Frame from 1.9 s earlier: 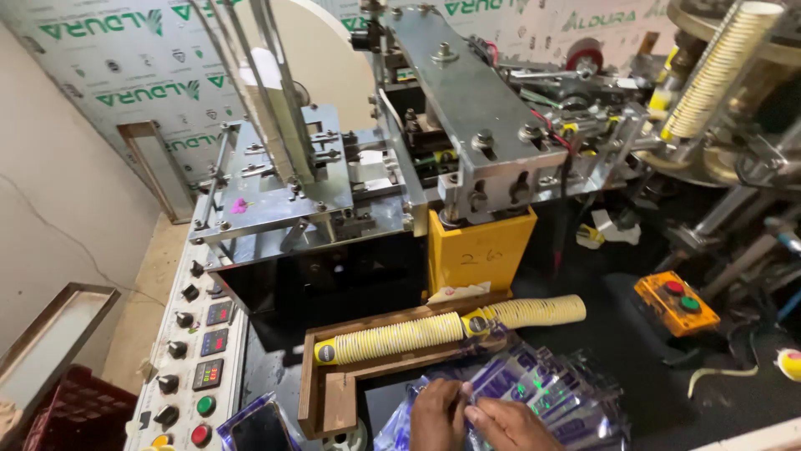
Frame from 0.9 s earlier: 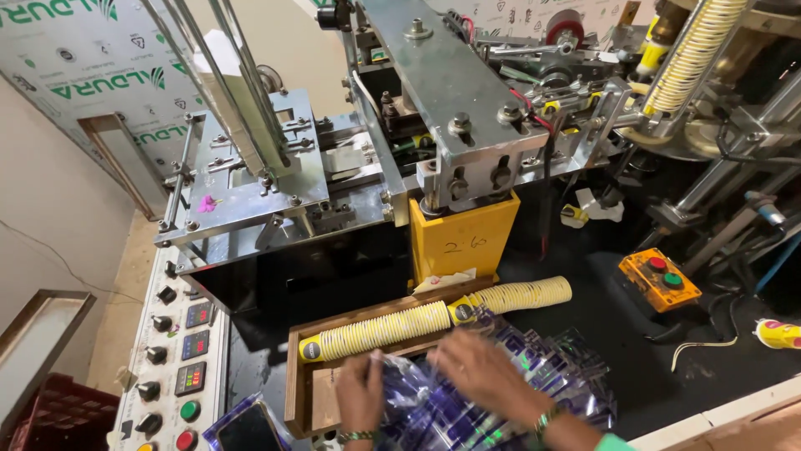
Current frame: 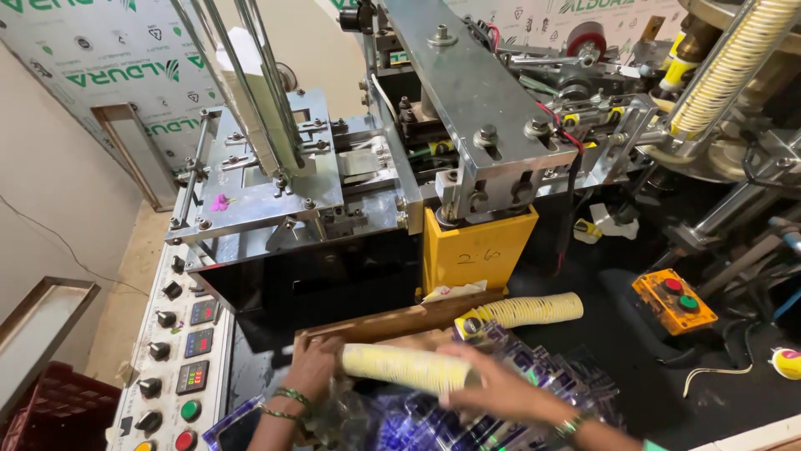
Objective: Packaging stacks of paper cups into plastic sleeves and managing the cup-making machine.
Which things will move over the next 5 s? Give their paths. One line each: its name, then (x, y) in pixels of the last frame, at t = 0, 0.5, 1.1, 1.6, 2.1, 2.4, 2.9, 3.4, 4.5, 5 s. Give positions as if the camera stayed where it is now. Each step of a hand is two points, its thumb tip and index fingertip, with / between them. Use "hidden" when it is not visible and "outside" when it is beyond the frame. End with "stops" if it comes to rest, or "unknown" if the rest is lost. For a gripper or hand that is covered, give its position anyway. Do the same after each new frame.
stack of yellow paper cups: (400, 367) (494, 408) (479, 446) (482, 429) (481, 435) (480, 410) outside (693, 450) outside outside
clear blue-printed plastic sleeve: (344, 413) (423, 400) (409, 365) (451, 385) (477, 430) (484, 413) outside (676, 447) outside outside
left hand: (331, 367)/(340, 351) (425, 348)/(434, 337) (413, 312)/(409, 303) outside outside outside outside (487, 450)/(494, 440) outside outside
right hand: (447, 399)/(442, 356) (487, 381)/(478, 295) (461, 446)/(448, 358) outside/(520, 445) outside/(535, 438) (547, 450)/(552, 439) outside outside/(520, 436) outside/(530, 419) (600, 444)/(597, 441)

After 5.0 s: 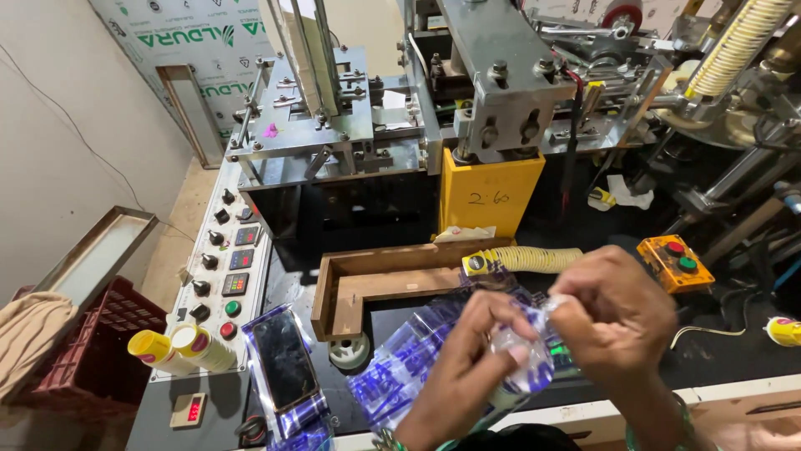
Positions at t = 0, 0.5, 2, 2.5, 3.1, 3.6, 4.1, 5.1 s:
stack of yellow paper cups: (516, 366) (399, 361) outside hidden hidden hidden hidden hidden
clear blue-printed plastic sleeve: (521, 357) (401, 351) outside hidden hidden hidden hidden hidden
clear blue-printed plastic sleeve: hidden hidden (398, 383) (524, 324) (528, 330) (509, 331) (477, 352) (494, 355)
left hand: (519, 353)/(523, 338) (412, 423)/(382, 387) outside (449, 347)/(447, 339) (399, 340)/(398, 351) (396, 356)/(395, 363) (464, 359)/(451, 363) (487, 349)/(489, 343)
right hand: (557, 303)/(555, 301) (577, 252)/(582, 244) unknown

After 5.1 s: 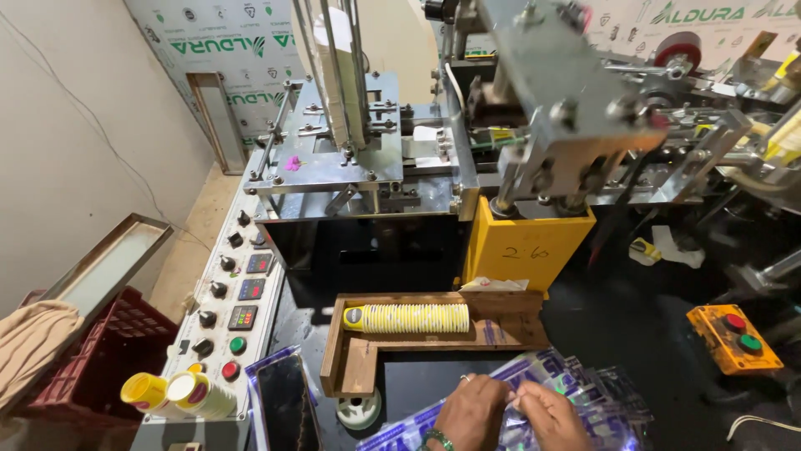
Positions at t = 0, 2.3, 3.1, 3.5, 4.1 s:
stack of yellow paper cups: (786, 138) outside (532, 316) (516, 312) (544, 311)
clear blue-printed plastic sleeve: (511, 413) (514, 395) (502, 422) (525, 409) (511, 396)
left hand: (503, 402)/(506, 395) (437, 396)/(440, 400) (437, 400)/(435, 405) (468, 383)/(461, 385) (477, 366)/(472, 362)
right hand: (522, 396)/(516, 407) outside (550, 332)/(553, 323) (545, 322)/(559, 298) (501, 334)/(502, 305)

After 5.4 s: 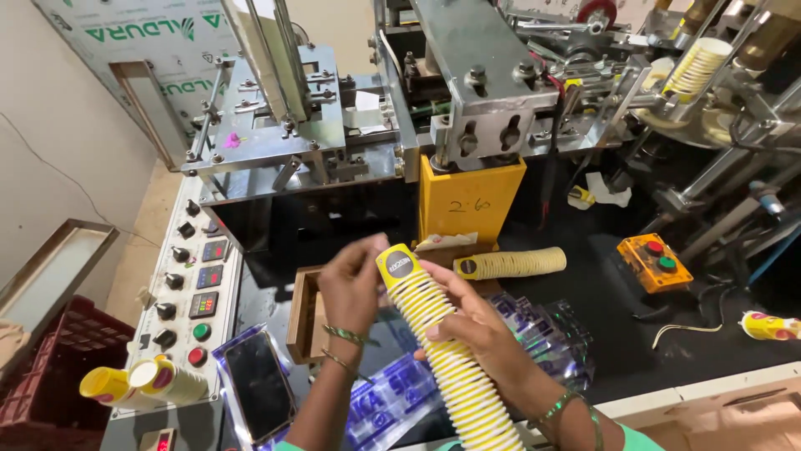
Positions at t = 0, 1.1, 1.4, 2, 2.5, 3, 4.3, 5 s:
stack of yellow paper cups: (448, 357) (443, 386) (458, 385) (445, 351) (425, 351) (438, 354) (501, 371) (510, 373)
clear blue-printed plastic sleeve: (400, 328) (407, 336) (419, 358) (427, 316) (407, 323) (447, 338) (530, 355) (535, 348)
left hand: (384, 251)/(383, 237) (472, 436)/(459, 436) (493, 361)/(482, 369) (511, 347)/(503, 351) (522, 357)/(513, 363) outside/(578, 437) (529, 371)/(531, 336) (537, 369)/(541, 341)
right hand: (436, 329)/(419, 265) (540, 447)/(523, 424) (531, 384)/(503, 342) (522, 371)/(498, 320) (517, 367)/(498, 319) (511, 368)/(507, 339) (604, 389)/(603, 401) (595, 409)/(578, 380)

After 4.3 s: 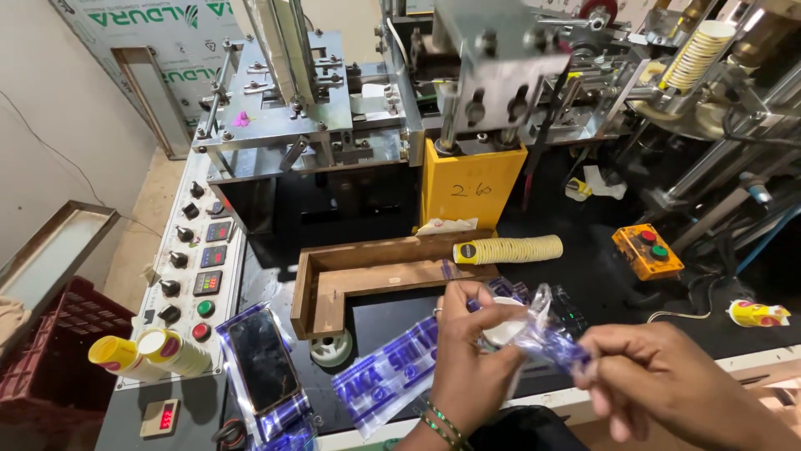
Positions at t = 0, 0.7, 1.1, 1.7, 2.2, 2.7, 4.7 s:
stack of yellow paper cups: (503, 328) (507, 330) (596, 378) (494, 343) (491, 373) (459, 386) outside
clear blue-printed plastic sleeve: (526, 332) (531, 326) (586, 367) (493, 333) (486, 354) (456, 371) outside
left hand: (525, 345)/(528, 312) (533, 345)/(537, 319) (537, 316)/(532, 311) (498, 312)/(497, 310) (492, 338)/(484, 325) (457, 336)/(451, 344) outside
right hand: (597, 367)/(595, 378) (587, 384)/(572, 357) (574, 270)/(562, 266) (523, 306)/(520, 320) (501, 315)/(503, 289) (481, 327)/(460, 297) (476, 248)/(474, 244)

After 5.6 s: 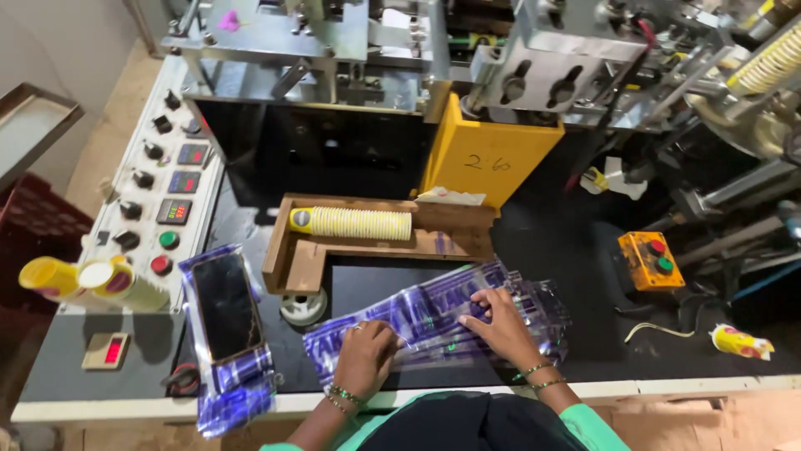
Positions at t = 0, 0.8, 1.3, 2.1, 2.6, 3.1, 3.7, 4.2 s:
clear blue-printed plastic sleeve: (419, 316) (409, 299) (415, 294) (417, 283) (482, 329) (489, 329) (495, 331) (472, 327)
left hand: (400, 346)/(394, 341) (311, 307)/(316, 299) (320, 303)/(321, 321) (389, 322)/(398, 301) (457, 344)/(469, 325) (481, 332)/(474, 331) (490, 335)/(462, 345) (486, 328)/(465, 322)
right hand: (463, 318)/(476, 299) (526, 275)/(523, 271) (537, 273)/(537, 263) (514, 274)/(487, 261) (531, 333)/(524, 320) (535, 320)/(538, 305) (535, 323)/(541, 309) (526, 322)/(531, 327)

